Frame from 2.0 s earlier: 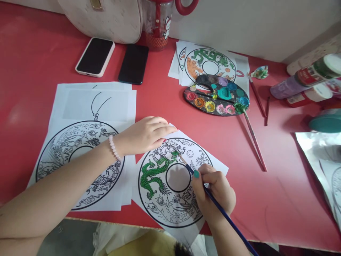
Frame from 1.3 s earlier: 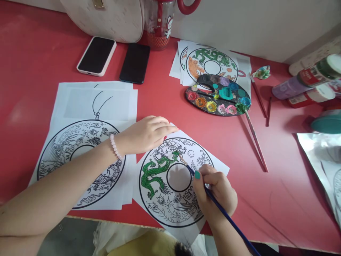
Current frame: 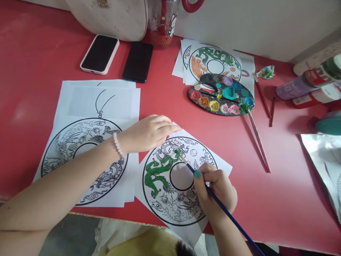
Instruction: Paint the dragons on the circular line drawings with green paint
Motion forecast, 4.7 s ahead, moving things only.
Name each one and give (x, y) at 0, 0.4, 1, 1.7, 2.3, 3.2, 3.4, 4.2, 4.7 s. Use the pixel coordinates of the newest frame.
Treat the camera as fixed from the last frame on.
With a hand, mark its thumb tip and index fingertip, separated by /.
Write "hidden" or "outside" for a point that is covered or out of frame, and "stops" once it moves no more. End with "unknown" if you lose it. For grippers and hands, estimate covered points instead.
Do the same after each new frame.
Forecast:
blue-handled paintbrush: (216, 199) (219, 201) (219, 203) (223, 204) (241, 178) (243, 179) (242, 179) (248, 183) (241, 182)
right hand: (198, 170)/(207, 187) (199, 170)/(207, 187) (197, 170)/(205, 187) (199, 170)/(207, 186) (198, 149)/(210, 165) (203, 151)/(213, 168) (202, 152)/(212, 168) (205, 152)/(215, 169) (200, 153)/(209, 167)

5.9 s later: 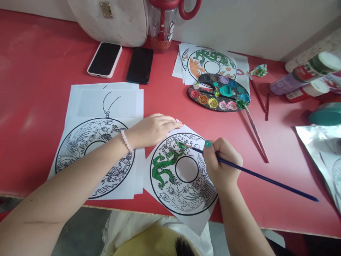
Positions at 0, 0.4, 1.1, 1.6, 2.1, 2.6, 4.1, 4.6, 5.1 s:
blue-handled paintbrush: (246, 171) (248, 170) (238, 172) (244, 174) (251, 179) (242, 177) (240, 172) (241, 171) (234, 170)
right hand: (207, 145)/(216, 160) (207, 145)/(217, 160) (201, 145)/(212, 160) (206, 145)/(217, 161) (207, 145)/(219, 161) (203, 145)/(215, 162) (202, 143)/(213, 158) (201, 143)/(213, 158) (199, 142)/(208, 156)

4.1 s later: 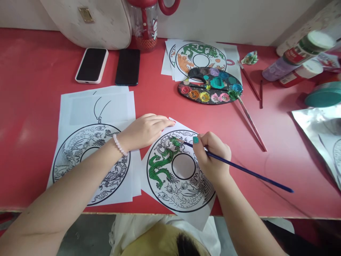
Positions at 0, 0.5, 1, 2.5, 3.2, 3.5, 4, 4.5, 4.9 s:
blue-handled paintbrush: (233, 164) (234, 164) (226, 163) (227, 164) (246, 166) (247, 166) (242, 169) (243, 167) (245, 166)
right hand: (194, 139)/(206, 153) (194, 139)/(206, 153) (191, 138)/(200, 151) (189, 139)/(200, 152) (202, 139)/(212, 154) (202, 138)/(212, 154) (199, 139)/(210, 155) (201, 138)/(212, 154) (202, 138)/(214, 153)

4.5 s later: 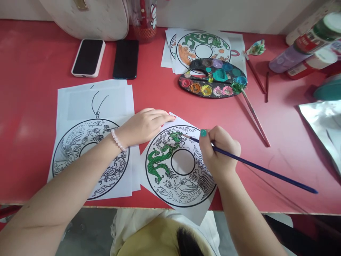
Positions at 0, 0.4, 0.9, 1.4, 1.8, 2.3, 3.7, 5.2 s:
blue-handled paintbrush: (246, 162) (248, 161) (294, 128) (307, 80) (289, 82) (311, 94) (243, 129) (248, 131)
right hand: (202, 132)/(213, 149) (203, 132)/(215, 148) (239, 105)/(246, 123) (275, 70)/(279, 81) (262, 74)/(270, 82) (271, 72)/(273, 93) (202, 115)/(211, 130) (206, 117)/(214, 132)

